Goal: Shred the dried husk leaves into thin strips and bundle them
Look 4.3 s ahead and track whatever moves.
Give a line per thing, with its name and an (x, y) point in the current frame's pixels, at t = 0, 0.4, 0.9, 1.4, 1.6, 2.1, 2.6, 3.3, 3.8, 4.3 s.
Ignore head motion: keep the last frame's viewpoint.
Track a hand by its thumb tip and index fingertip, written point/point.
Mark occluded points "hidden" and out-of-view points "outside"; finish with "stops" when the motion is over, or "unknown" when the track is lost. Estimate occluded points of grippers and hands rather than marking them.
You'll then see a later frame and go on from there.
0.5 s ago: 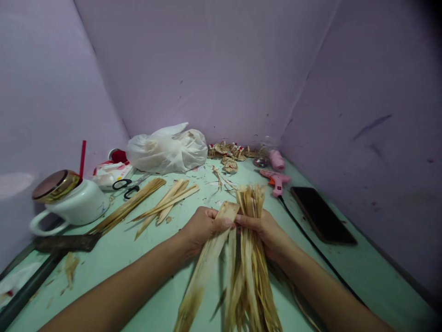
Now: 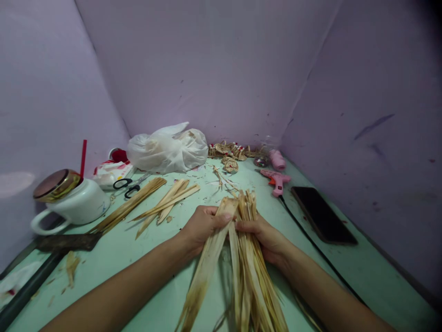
bundle of shredded husk strips: (253, 264) (259, 265) (251, 263) (251, 262) (252, 263) (253, 264) (251, 266) (250, 262) (312, 259) hidden
long pale husk leaf: (207, 263) (204, 266) (217, 266) (220, 267) (221, 265) (227, 268) (230, 270) (219, 263) (224, 243) (205, 253)
left hand: (238, 217)/(234, 223) (240, 220)/(235, 230) (237, 220)/(231, 216) (233, 229)/(233, 231) (233, 228)/(231, 227) (231, 232)/(230, 235) (232, 236)/(234, 239) (230, 228)/(226, 227) (219, 215)/(213, 215) (222, 213)/(215, 215)
right hand: (234, 228)/(227, 217) (237, 231)/(230, 225) (235, 222)/(235, 217) (235, 223)/(240, 223) (231, 226)/(234, 222) (233, 233)/(230, 223) (236, 236)/(232, 227) (236, 225)/(238, 221) (286, 210)/(281, 202) unknown

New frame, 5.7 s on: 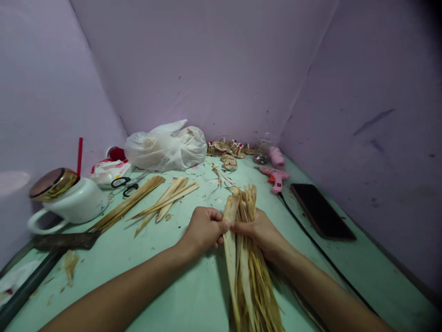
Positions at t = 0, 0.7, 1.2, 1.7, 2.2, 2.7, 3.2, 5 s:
bundle of shredded husk strips: (253, 263) (253, 260) (325, 254) (288, 258) (256, 262) (256, 261) (251, 263) (293, 255)
long pale husk leaf: (231, 259) (228, 257) (222, 221) (208, 249) (226, 261) (225, 261) (230, 263) (216, 252)
left hand: (229, 224)/(225, 229) (234, 222)/(230, 226) (212, 204)/(205, 207) (214, 207)/(207, 209) (232, 231)/(227, 230) (227, 231)/(227, 232) (225, 231)/(226, 233) (216, 209)/(211, 213)
right hand: (229, 227)/(229, 219) (237, 224)/(236, 217) (303, 195)/(292, 194) unknown

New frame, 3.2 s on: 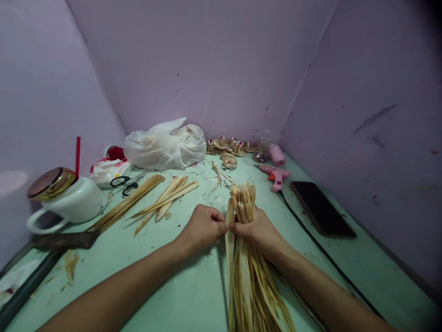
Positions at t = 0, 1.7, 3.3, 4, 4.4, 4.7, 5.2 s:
bundle of shredded husk strips: (251, 261) (293, 253) (245, 255) (247, 255) (244, 257) (240, 257) (246, 256)
long pale husk leaf: (230, 261) (215, 250) hidden hidden hidden hidden hidden
tapered dried husk leaf: (166, 201) (166, 201) (212, 242) (215, 241) (214, 250) (203, 281) (221, 252)
left hand: (225, 229)/(225, 232) (215, 208)/(210, 211) (225, 215)/(220, 219) (221, 212)/(215, 217) (225, 214)/(221, 220) (222, 225)/(226, 228) (230, 220)/(225, 210)
right hand: (231, 227)/(233, 221) (267, 205)/(255, 194) (232, 214)/(233, 211) (233, 213)/(238, 213) (229, 215)/(231, 211) (227, 219)/(229, 215) (233, 217)/(229, 209)

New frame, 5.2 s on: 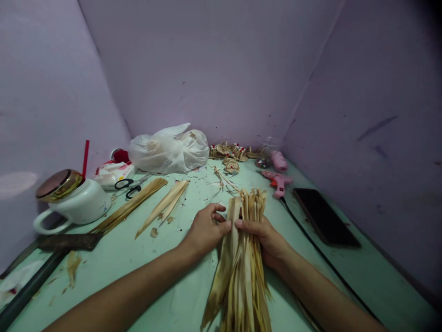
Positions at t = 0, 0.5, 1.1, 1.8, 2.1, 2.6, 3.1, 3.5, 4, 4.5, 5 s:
bundle of shredded husk strips: (249, 263) (250, 262) (246, 264) (247, 267) (251, 266) (300, 260) (270, 264) (255, 266) (249, 267) (287, 261) (315, 258)
tapered dried husk leaf: (225, 258) (225, 259) (222, 262) (227, 268) (231, 266) (212, 222) (225, 252) (226, 265) (227, 267) (215, 222) (206, 235)
left hand: (233, 226)/(228, 216) (232, 226)/(226, 229) (233, 229)/(227, 233) (229, 235)/(227, 240) (229, 230)/(227, 238) (215, 210)/(212, 212) (228, 225)/(226, 229) (232, 231)/(232, 231) (229, 233)/(224, 237) (215, 213)/(213, 215) (212, 207)/(207, 210)
right hand: (236, 223)/(231, 215) (236, 222)/(239, 220) (234, 228)/(234, 221) (238, 231)/(237, 223) (239, 229)/(239, 220) (281, 217)/(272, 206) unknown

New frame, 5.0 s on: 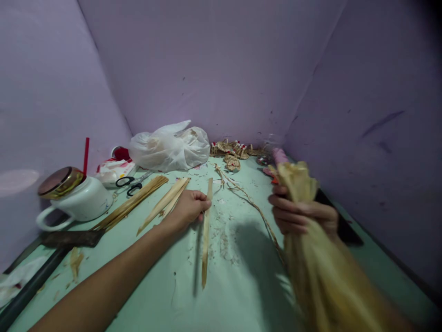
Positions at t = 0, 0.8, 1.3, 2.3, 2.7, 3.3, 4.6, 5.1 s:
bundle of shredded husk strips: (316, 254) (256, 256) (253, 256) (250, 259) (250, 253) (253, 257) (229, 269) (231, 273)
small bunch of dried husk leaves: (167, 200) (173, 191) (175, 203) (215, 251) (202, 235) (145, 254) (193, 277) (195, 269)
left hand: (212, 204)/(207, 207) (187, 185)/(184, 187) (187, 193)/(189, 190) (238, 227)/(235, 219) (205, 205)/(205, 204) (157, 221)/(149, 219) (216, 235)/(220, 221) (217, 226)/(221, 220)
right hand: (289, 207)/(272, 193) (238, 217)/(240, 217) (236, 214)/(242, 218) (237, 217)/(241, 220) (238, 214)/(243, 214) (236, 223)/(240, 220) (217, 224)/(217, 221) (218, 225)/(218, 214)

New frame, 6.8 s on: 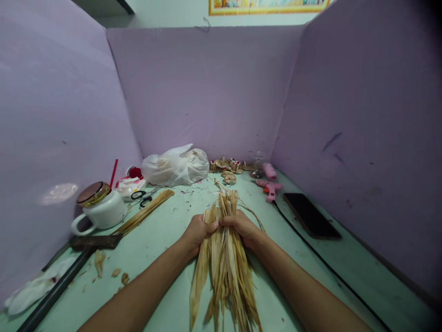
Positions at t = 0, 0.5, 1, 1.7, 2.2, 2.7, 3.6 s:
bundle of shredded husk strips: (231, 259) (273, 250) (254, 247) (238, 256) stops
left hand: (224, 226)/(221, 221) (218, 219)/(212, 220) (223, 223)/(218, 220) (224, 223)/(222, 217) (221, 221)/(218, 219) (224, 228)/(225, 217) (224, 225)/(223, 216)
right hand: (221, 225)/(216, 215) (248, 207)/(244, 201) (238, 210)/(239, 207) (222, 220)/(224, 212) (224, 219)/(223, 211) (221, 222)/(218, 213) (221, 224)/(218, 214)

